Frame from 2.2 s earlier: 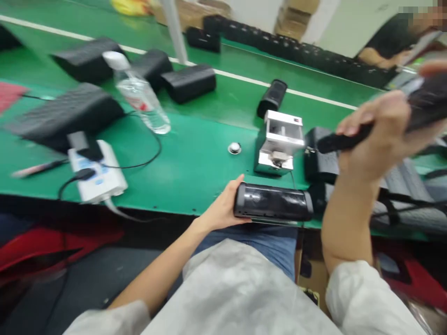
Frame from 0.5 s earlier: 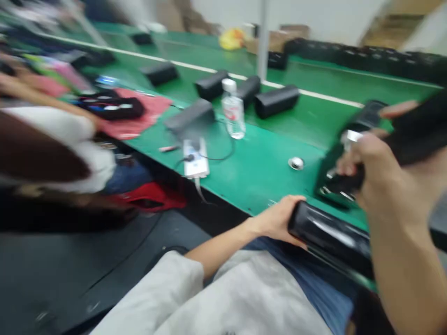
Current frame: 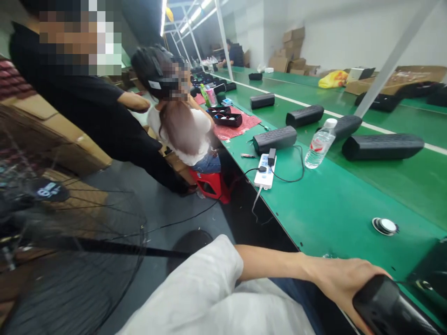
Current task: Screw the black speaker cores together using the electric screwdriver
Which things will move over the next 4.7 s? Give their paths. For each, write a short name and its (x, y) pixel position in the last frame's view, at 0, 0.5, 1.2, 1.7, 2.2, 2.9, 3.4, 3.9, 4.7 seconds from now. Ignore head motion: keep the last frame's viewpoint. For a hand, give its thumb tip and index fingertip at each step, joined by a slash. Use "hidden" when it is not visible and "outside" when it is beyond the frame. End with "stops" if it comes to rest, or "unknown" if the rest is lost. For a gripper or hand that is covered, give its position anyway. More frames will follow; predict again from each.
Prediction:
black speaker core: (395, 315) outside outside outside outside outside outside outside outside
left hand: outside/(393, 292) outside/(397, 285) (366, 320)/(388, 258) (367, 321)/(389, 260) (367, 323)/(388, 260) (367, 324)/(390, 264) (365, 323)/(388, 267) (366, 319)/(389, 267) (364, 315)/(386, 264)

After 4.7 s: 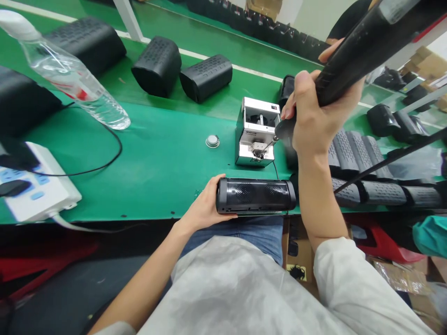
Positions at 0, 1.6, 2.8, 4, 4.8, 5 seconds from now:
black electric screwdriver: (353, 61) (380, 107) (355, 75) (350, 119) (330, 140) (349, 125)
right hand: (312, 71)/(318, 61) (346, 112)/(370, 89) (314, 68)/(334, 57) (327, 107)/(351, 82) (304, 144)/(324, 131) (314, 137)/(328, 124)

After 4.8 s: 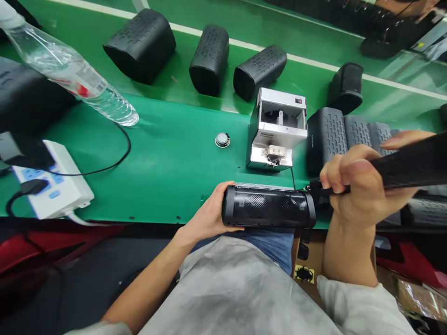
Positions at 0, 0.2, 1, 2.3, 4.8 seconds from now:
black electric screwdriver: (398, 167) outside outside outside hidden
right hand: (346, 165)/(387, 152) (370, 164)/(399, 141) unknown

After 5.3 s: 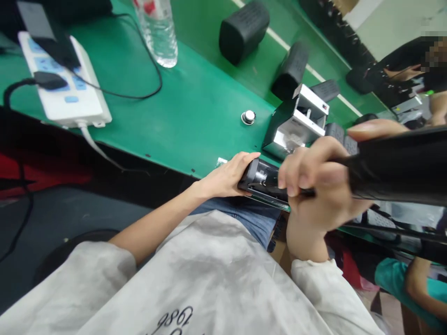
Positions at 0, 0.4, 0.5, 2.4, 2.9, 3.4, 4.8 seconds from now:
black electric screwdriver: hidden outside outside (389, 194) outside outside (435, 205)

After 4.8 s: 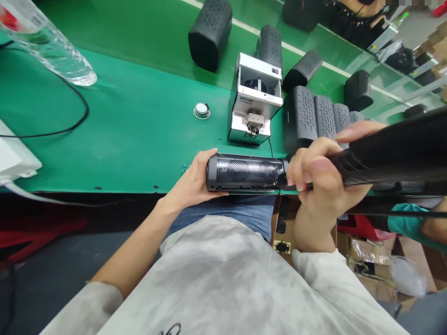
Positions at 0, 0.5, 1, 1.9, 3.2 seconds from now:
black electric screwdriver: (374, 156) (362, 160) hidden outside outside
right hand: (317, 156)/(349, 147) (304, 163)/(324, 160) unknown

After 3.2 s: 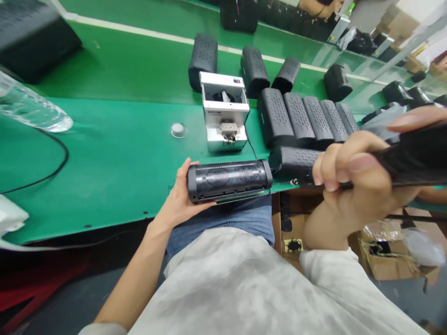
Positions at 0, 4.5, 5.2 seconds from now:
black electric screwdriver: (409, 160) (382, 92) (285, 9)
left hand: (215, 204)/(194, 162) (205, 208)/(183, 161) (211, 206)/(192, 163)
right hand: (341, 154)/(390, 142) (378, 80)/(369, 78) (285, 66)/(261, 5)

